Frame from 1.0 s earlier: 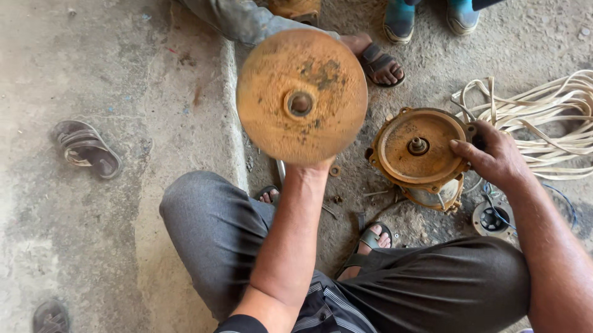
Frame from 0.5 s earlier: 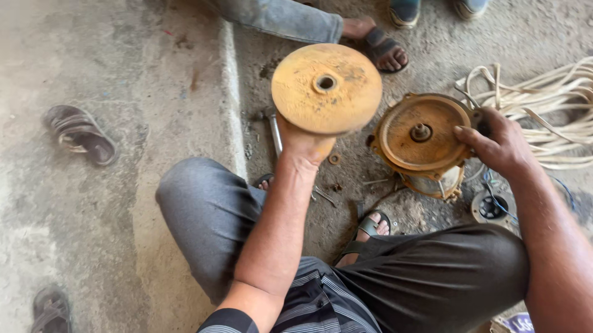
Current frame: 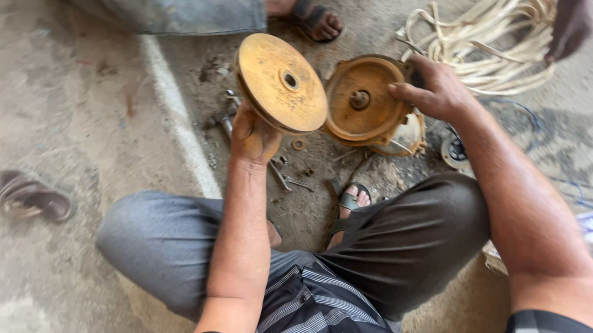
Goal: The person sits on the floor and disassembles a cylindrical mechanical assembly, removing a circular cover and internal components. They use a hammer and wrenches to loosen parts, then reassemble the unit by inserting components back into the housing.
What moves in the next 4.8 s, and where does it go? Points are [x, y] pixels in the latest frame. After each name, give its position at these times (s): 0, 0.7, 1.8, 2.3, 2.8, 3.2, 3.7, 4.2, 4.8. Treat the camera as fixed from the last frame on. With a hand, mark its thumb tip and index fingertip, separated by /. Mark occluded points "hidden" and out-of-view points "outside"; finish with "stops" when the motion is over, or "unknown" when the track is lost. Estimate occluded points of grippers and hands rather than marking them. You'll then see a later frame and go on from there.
rusty round impeller disc: [282, 85] [329, 89] [375, 100] [377, 101] [381, 103] [386, 103] [385, 105] [382, 104] [389, 108]
rusty pump motor housing: [371, 104] [384, 111] [334, 83] [330, 86] [324, 85] stops
left hand: [253, 101]/[270, 81] [326, 101]/[307, 61] [395, 129]/[358, 88] [403, 128]/[361, 90] [408, 129]/[366, 88] [414, 128]/[371, 87] [414, 124]/[367, 85] [414, 121]/[362, 75] [419, 128]/[374, 86]
right hand: [394, 90]/[407, 76] [372, 90]/[386, 74] [421, 104]/[428, 91] [435, 109]/[440, 92] [445, 106]/[445, 92] [451, 102]/[447, 92] [460, 99]/[452, 93] stops

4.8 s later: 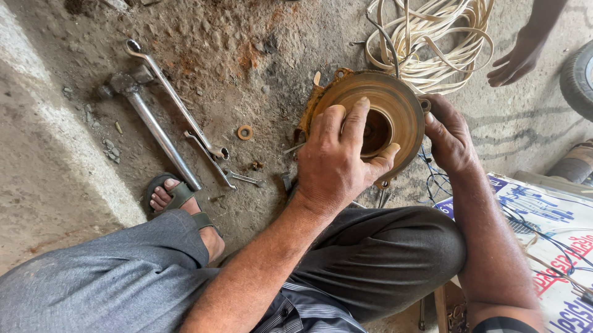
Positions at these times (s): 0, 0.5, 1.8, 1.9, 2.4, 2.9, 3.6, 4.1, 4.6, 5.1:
rusty round impeller disc: [372, 124] [366, 124] [383, 109] [384, 114] [375, 121] [364, 106] [360, 102] [364, 107] [366, 106] [358, 109]
rusty pump motor housing: [316, 100] [418, 106] [381, 188] stops
steel-handled ball-peen hammer: [155, 127] [155, 127] [155, 127] [154, 132] [172, 123] [336, 233] [444, 122] [426, 104] [430, 101] [422, 145]
left hand: [397, 150]/[364, 97] [391, 158]/[363, 90] [387, 152]/[353, 77] [381, 161]/[355, 78] [370, 167]/[353, 84] [360, 155]/[339, 72] [359, 145]/[333, 68] [361, 149]/[340, 70] stops
right hand: [426, 117]/[411, 102] [419, 111]/[406, 98] [208, 202]/[214, 194] [169, 177]/[177, 163] [184, 135]/[194, 119] [351, 269]/[350, 244] [453, 153]/[457, 103] [443, 138]/[440, 81] [439, 145]/[444, 94] [439, 173]/[426, 136]

